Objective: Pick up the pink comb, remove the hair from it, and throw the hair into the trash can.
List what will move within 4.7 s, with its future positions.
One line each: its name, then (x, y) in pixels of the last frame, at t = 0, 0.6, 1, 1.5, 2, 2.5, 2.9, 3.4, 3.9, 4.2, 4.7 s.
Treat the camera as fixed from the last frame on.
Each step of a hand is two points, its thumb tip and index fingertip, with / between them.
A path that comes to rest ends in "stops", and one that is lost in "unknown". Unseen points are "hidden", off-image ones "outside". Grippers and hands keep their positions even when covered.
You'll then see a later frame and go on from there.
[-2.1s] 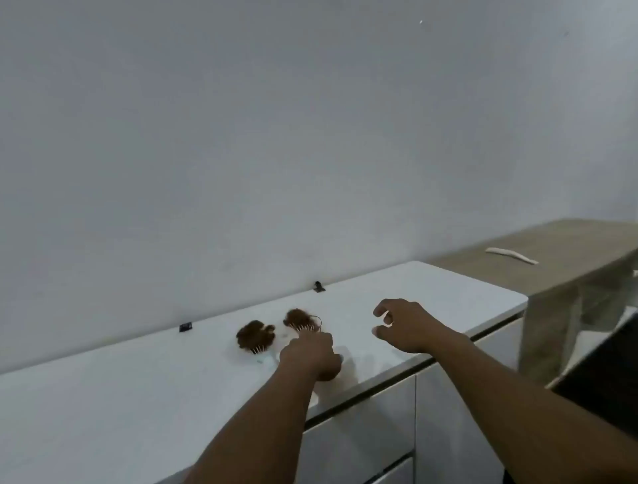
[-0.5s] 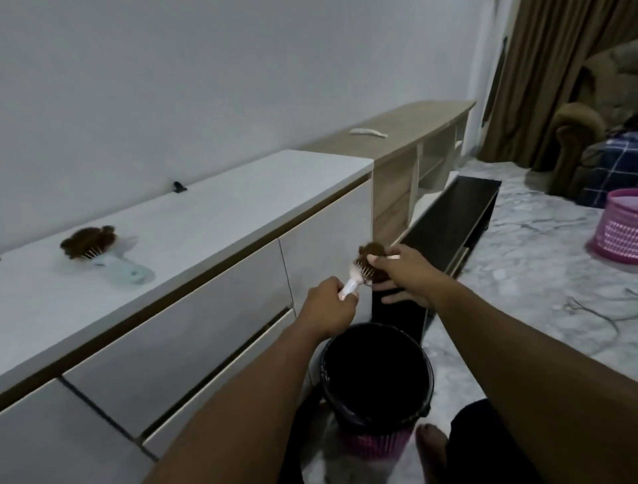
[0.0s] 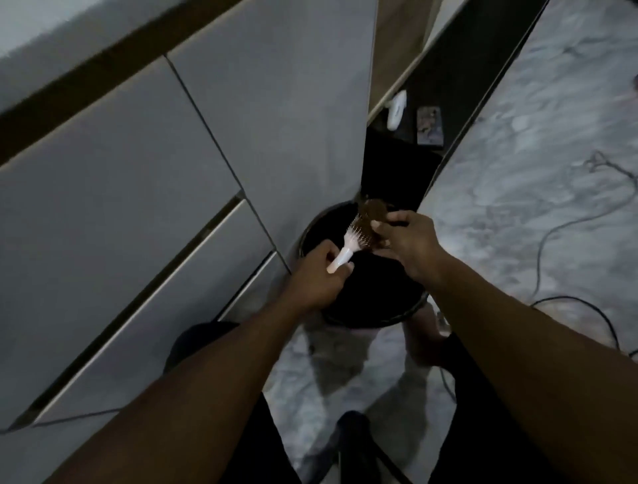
pink hairbrush: (347, 251) (348, 270) (349, 260) (347, 254) (350, 253) (353, 253) (348, 252) (349, 249) (347, 250) stops
smaller brown hair clump: (371, 220) (359, 240) (359, 231) (364, 231) (369, 232) (369, 234) (369, 230) (370, 235) (370, 231) (369, 233) hidden
left hand: (352, 264)/(338, 266) (353, 279)/(351, 276) (359, 257)/(355, 259) (355, 256)/(345, 258) (357, 256)/(349, 256) (357, 259)/(350, 252) (354, 255)/(345, 250) (355, 252)/(347, 250) (351, 254)/(344, 249) stops
right hand: (373, 225)/(384, 221) (370, 245)/(365, 241) (356, 234)/(363, 229) (373, 232)/(370, 230) (375, 223)/(376, 227) (370, 219)/(371, 221) (377, 219)/(373, 208) (380, 222)/(378, 220) (365, 231)/(362, 228) (374, 236)/(365, 220) (360, 232)/(355, 236)

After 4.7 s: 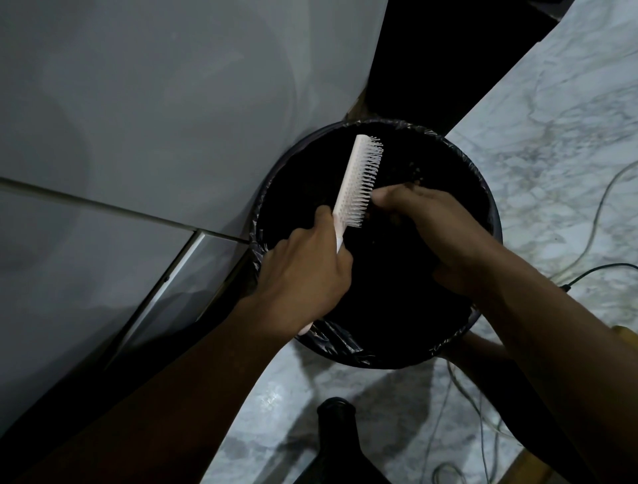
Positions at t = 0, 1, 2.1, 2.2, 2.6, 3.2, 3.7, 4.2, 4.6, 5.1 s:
pink hairbrush: (340, 227) (315, 220) (351, 240) (351, 240) (327, 233) (355, 254) (346, 247) (355, 254) (340, 238) (358, 252)
left hand: (348, 239)/(335, 227) (324, 229)/(307, 222) (359, 254)/(348, 243) (358, 253)/(347, 242) (336, 243)/(321, 235) (371, 263)/(358, 256) (362, 249)/(349, 252) (375, 263)/(363, 259) (370, 243)/(335, 268) (373, 263)/(344, 281)
right hand: (375, 201)/(362, 204) (406, 199)/(400, 202) (407, 170)/(397, 204) (407, 166)/(399, 202) (417, 184)/(418, 206) (379, 191)/(382, 196) (414, 173)/(399, 193) (374, 195)/(380, 202) (434, 152)/(413, 200) (392, 171)/(397, 182)

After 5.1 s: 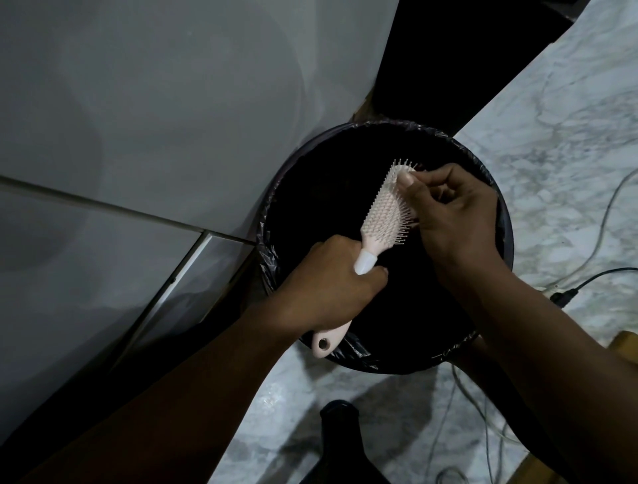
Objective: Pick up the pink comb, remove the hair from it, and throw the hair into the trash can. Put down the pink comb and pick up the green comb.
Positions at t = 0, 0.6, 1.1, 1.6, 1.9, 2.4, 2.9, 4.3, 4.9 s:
pink hairbrush: (368, 255) (357, 260) (361, 263) (347, 254) (339, 247) (314, 258) hidden hidden hidden
left hand: (383, 266)/(354, 285) (365, 270)/(342, 285) (374, 272)/(348, 289) (362, 260)/(339, 279) (354, 254)/(341, 264) (344, 283)/(310, 272) unknown
right hand: (403, 173)/(409, 185) (449, 182)/(429, 208) (399, 188)/(400, 192) (442, 180)/(427, 201) (395, 211)/(405, 216) (436, 246)/(451, 225) unknown

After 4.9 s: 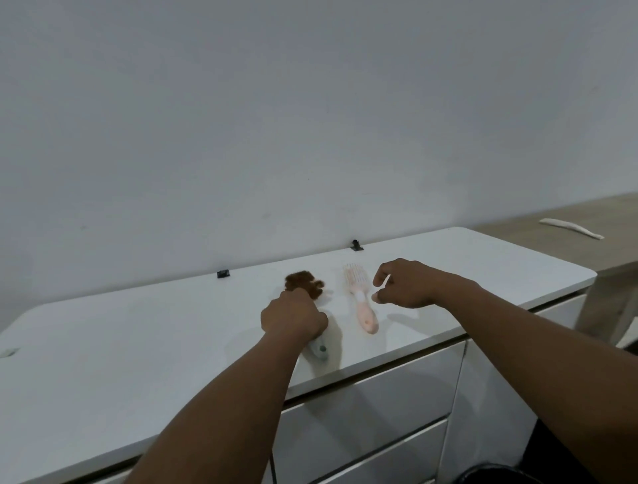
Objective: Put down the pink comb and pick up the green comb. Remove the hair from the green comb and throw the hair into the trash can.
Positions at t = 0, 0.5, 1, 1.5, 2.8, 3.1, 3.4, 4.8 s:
mint green hairbrush: (311, 321) (337, 277) (515, 308) (546, 470) outside outside outside outside
larger brown hair clump: (304, 283) (340, 238) (535, 259) (565, 423) outside outside outside outside
left hand: (314, 315)/(303, 312) (345, 277)/(328, 280) (536, 313)/(504, 309) (563, 481)/(540, 473) outside outside outside outside
right hand: (374, 296)/(376, 284) (400, 280)/(402, 267) (546, 267)/(561, 261) (568, 436)/(566, 437) outside outside outside outside

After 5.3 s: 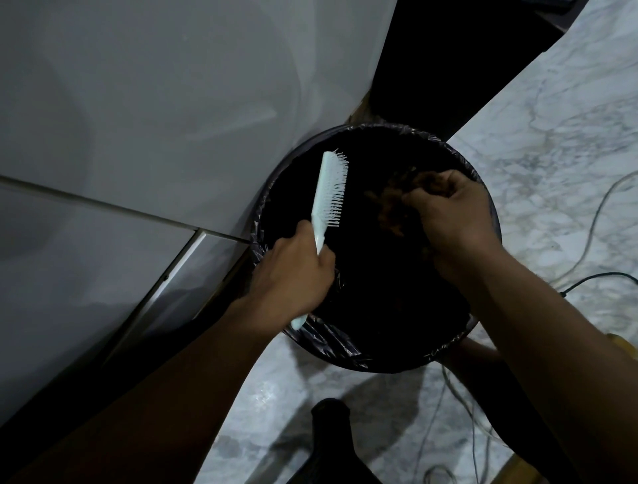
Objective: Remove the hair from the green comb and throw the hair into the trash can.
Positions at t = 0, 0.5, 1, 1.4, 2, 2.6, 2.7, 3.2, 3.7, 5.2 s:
mint green hairbrush: (318, 236) (327, 235) (348, 248) (346, 243) (354, 251) (346, 251) (350, 253) (350, 251) (359, 257) (360, 262)
left hand: (329, 241)/(315, 247) (337, 242)/(322, 246) (362, 252)/(351, 258) (362, 247)/(352, 260) (369, 258)/(361, 266) (359, 256)/(356, 263) (362, 260)/(360, 263) (365, 260)/(352, 270) (369, 268)/(358, 279) (371, 277)/(357, 285)
right hand: (405, 195)/(411, 188) (379, 211)/(377, 211) (376, 189)/(373, 202) (415, 179)/(399, 198) (378, 187)/(380, 210) (357, 195)/(378, 172) (368, 193)/(382, 171) (412, 167)/(392, 201) (394, 171)/(385, 215) (404, 171)/(398, 189)

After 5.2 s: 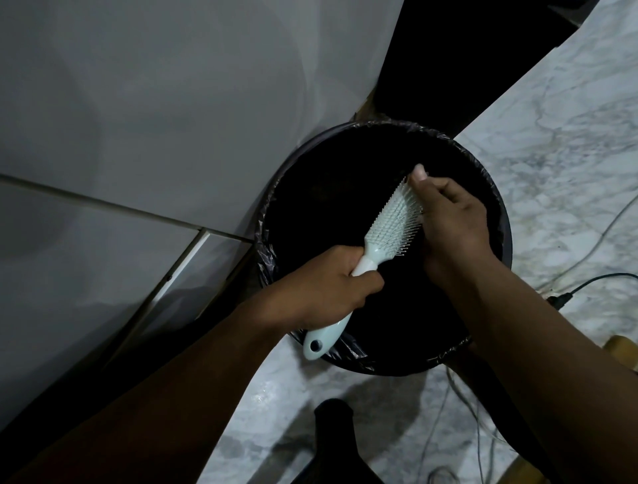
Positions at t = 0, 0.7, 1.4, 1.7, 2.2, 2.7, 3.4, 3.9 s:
mint green hairbrush: (368, 262) (331, 263) hidden hidden hidden hidden hidden hidden
left hand: (378, 278)/(365, 287) (343, 268)/(328, 274) unknown
right hand: (413, 169)/(407, 188) (390, 207)/(391, 216) unknown

